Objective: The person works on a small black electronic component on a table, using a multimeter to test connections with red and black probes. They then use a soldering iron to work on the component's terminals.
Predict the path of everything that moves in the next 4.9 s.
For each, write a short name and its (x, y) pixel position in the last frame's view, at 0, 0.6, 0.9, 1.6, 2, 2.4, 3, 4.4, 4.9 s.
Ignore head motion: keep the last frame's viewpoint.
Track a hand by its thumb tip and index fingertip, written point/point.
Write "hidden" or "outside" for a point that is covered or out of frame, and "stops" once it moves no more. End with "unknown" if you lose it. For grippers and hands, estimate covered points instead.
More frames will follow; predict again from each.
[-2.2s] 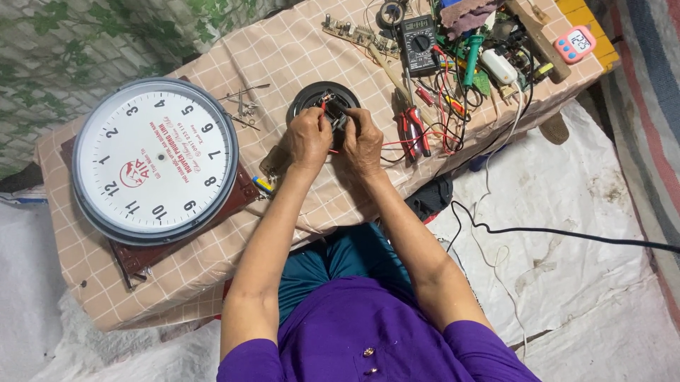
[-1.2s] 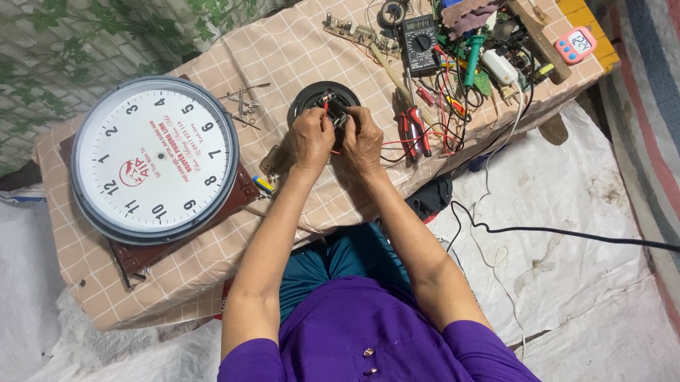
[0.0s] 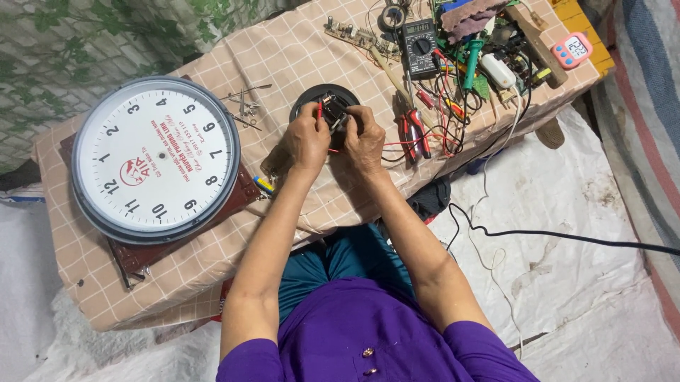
red multimeter probe: (320, 111) (345, 81) (377, 64) (448, 28) (440, 38) hidden hidden hidden hidden
black multimeter probe: (342, 109) (364, 95) (390, 72) (457, 28) hidden hidden hidden hidden hidden
left hand: (321, 121)/(319, 107) (351, 89)/(334, 66) (382, 86)/(358, 59) (346, 141)/(308, 106) stops
right hand: (350, 117)/(348, 109) (364, 99)/(362, 84) (392, 92)/(391, 75) (463, 39)/(461, 30) (452, 46)/(454, 35) (436, 42)/(436, 30) (427, 44)/(424, 38) (421, 40)/(428, 36) (423, 39)/(425, 39)

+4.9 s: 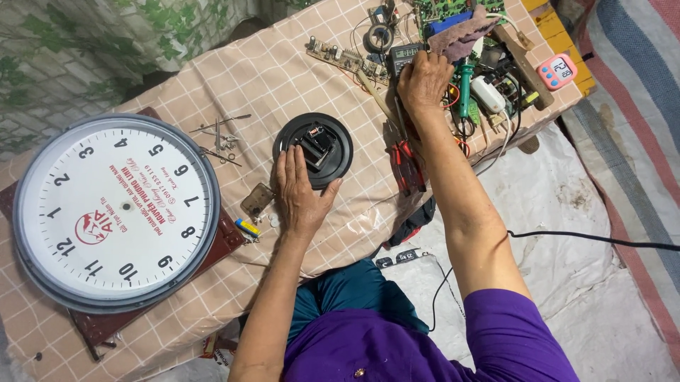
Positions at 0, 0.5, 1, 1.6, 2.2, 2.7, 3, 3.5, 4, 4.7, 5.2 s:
green-handled soldering iron: (465, 71) (465, 71) (465, 71) (465, 71) (465, 71) (465, 71) (465, 71) (473, 68) (470, 70) (489, 119) (380, 172)
left hand: (339, 181)/(298, 148) (339, 181)/(296, 149) (339, 179)/(297, 146) (398, 99)/(396, 37) (395, 100)/(402, 40) (395, 100)/(401, 42) (395, 100)/(401, 45) (410, 128)/(403, 79) (372, 196)/(374, 171) (368, 194)/(369, 176) (335, 162)/(294, 131)
right hand: (413, 65)/(415, 66) (411, 65)/(414, 66) (409, 65)/(414, 66) (412, 69)/(419, 66) (416, 68)/(421, 68) (417, 69)/(421, 70) (413, 68)/(420, 65) (471, 90)/(478, 83) (467, 89)/(469, 92) (492, 148)/(492, 138) (389, 196)/(390, 177)

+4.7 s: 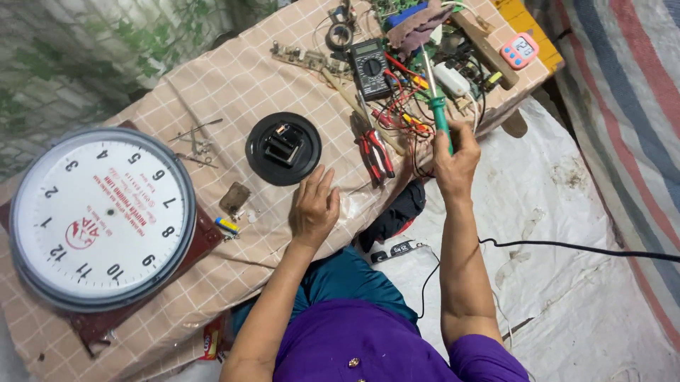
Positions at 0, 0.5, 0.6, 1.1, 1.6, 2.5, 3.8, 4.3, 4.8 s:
green-handled soldering iron: (438, 105) (337, 165) (331, 169) (328, 168) (330, 172) (333, 176) (319, 175) stops
left hand: (335, 188)/(333, 170) (304, 161)/(259, 135) (300, 159)/(264, 129) (302, 155)/(281, 131) (300, 155)/(284, 133) (283, 139)/(289, 124) (284, 150)/(279, 133) (294, 162)/(276, 134) (295, 162)/(276, 133)
right hand: (442, 133)/(442, 123) (348, 186)/(345, 168) (343, 188)/(339, 172) (342, 188)/(337, 173) (344, 191)/(339, 177) (346, 194)/(343, 179) (333, 194)/(329, 180) stops

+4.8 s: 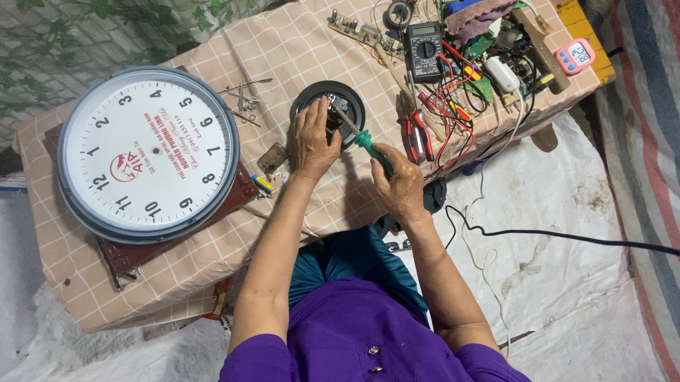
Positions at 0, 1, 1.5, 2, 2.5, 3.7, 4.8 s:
green-handled soldering iron: (364, 140) (366, 141) (363, 142) (365, 143) (363, 141) (391, 150) (392, 151)
left hand: (336, 131)/(325, 98) (341, 127)/(323, 101) (341, 129)/(325, 101) (342, 128)/(326, 98) (342, 127)/(328, 98) (334, 106)/(334, 92) (346, 113)/(333, 94)
right hand: (375, 160)/(373, 146) (378, 160)/(376, 146) (375, 160)/(372, 146) (374, 162)/(373, 149) (373, 162)/(372, 149) (398, 169)/(398, 155) (399, 171)/(399, 157)

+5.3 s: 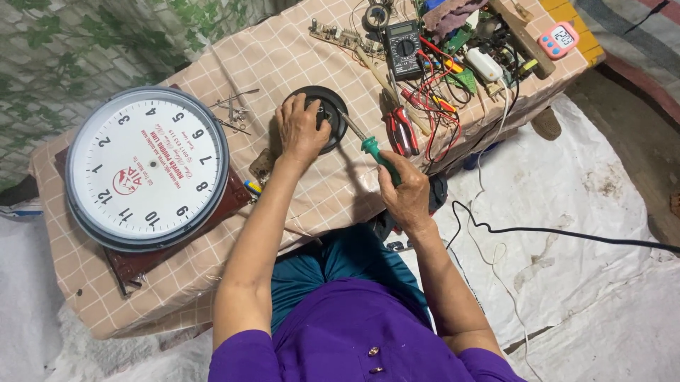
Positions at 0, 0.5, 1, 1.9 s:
green-handled soldering iron: (371, 146) (350, 139) stops
left hand: (325, 122)/(317, 103) (320, 128)/(306, 106) (319, 129)/(303, 105) (313, 127)/(310, 116)
right hand: (380, 165)/(379, 151) (361, 158)/(359, 146) stops

